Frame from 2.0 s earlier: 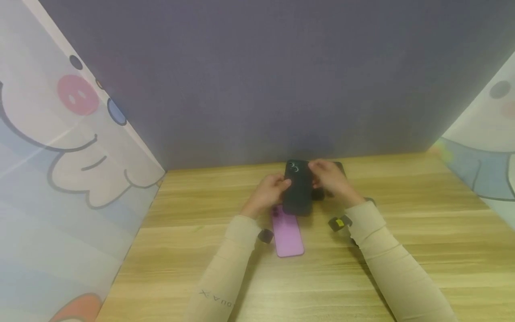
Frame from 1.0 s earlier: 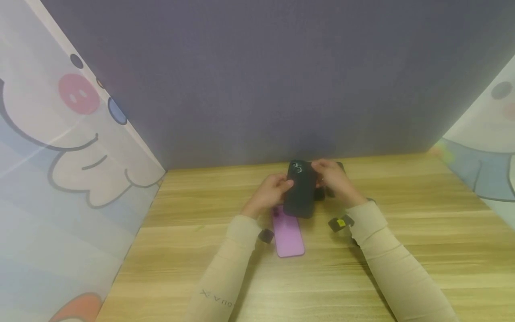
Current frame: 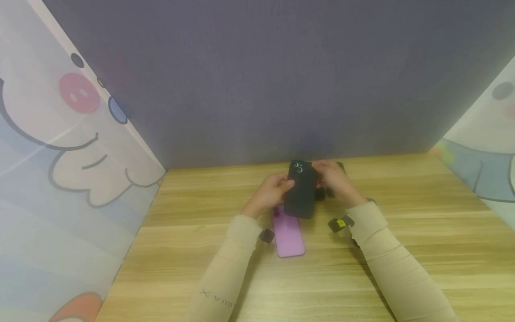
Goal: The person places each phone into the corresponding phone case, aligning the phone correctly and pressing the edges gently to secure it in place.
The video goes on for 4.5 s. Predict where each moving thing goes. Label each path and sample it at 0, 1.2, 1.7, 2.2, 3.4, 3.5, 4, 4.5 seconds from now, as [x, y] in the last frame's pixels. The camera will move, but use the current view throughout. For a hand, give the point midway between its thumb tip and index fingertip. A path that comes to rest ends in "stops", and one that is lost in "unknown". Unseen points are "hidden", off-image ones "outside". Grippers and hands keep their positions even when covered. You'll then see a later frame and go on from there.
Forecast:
left hand: [295, 186] [292, 184] [286, 174] [284, 173] [283, 176] stops
right hand: [313, 166] [306, 175] [303, 179] [301, 180] [299, 184] stops

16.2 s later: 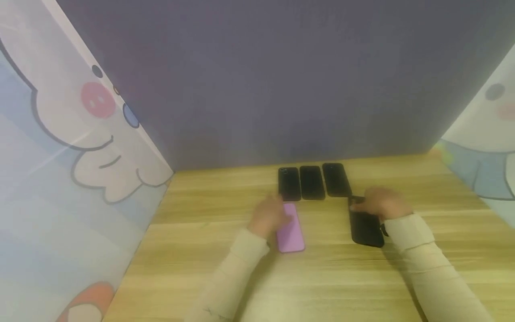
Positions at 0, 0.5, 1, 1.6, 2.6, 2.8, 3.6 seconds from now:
pink phone: [290, 227] [290, 227] [287, 226] [286, 226] [286, 224] [286, 224] [285, 214]
black phone case: [366, 221] [366, 221] [366, 221] [365, 218] [358, 212] [357, 211] [345, 203]
left hand: [286, 212] [293, 220] [289, 219] [288, 219] [289, 220] [290, 218] [283, 209]
right hand: [363, 213] [365, 216] [363, 216] [366, 213] [362, 206] [361, 205] [352, 198]

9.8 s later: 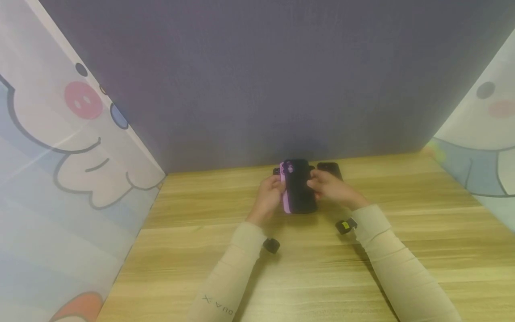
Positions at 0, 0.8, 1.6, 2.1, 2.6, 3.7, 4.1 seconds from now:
left hand: [287, 183] [288, 184] [288, 184] [290, 180] [290, 178] [297, 197] [294, 194]

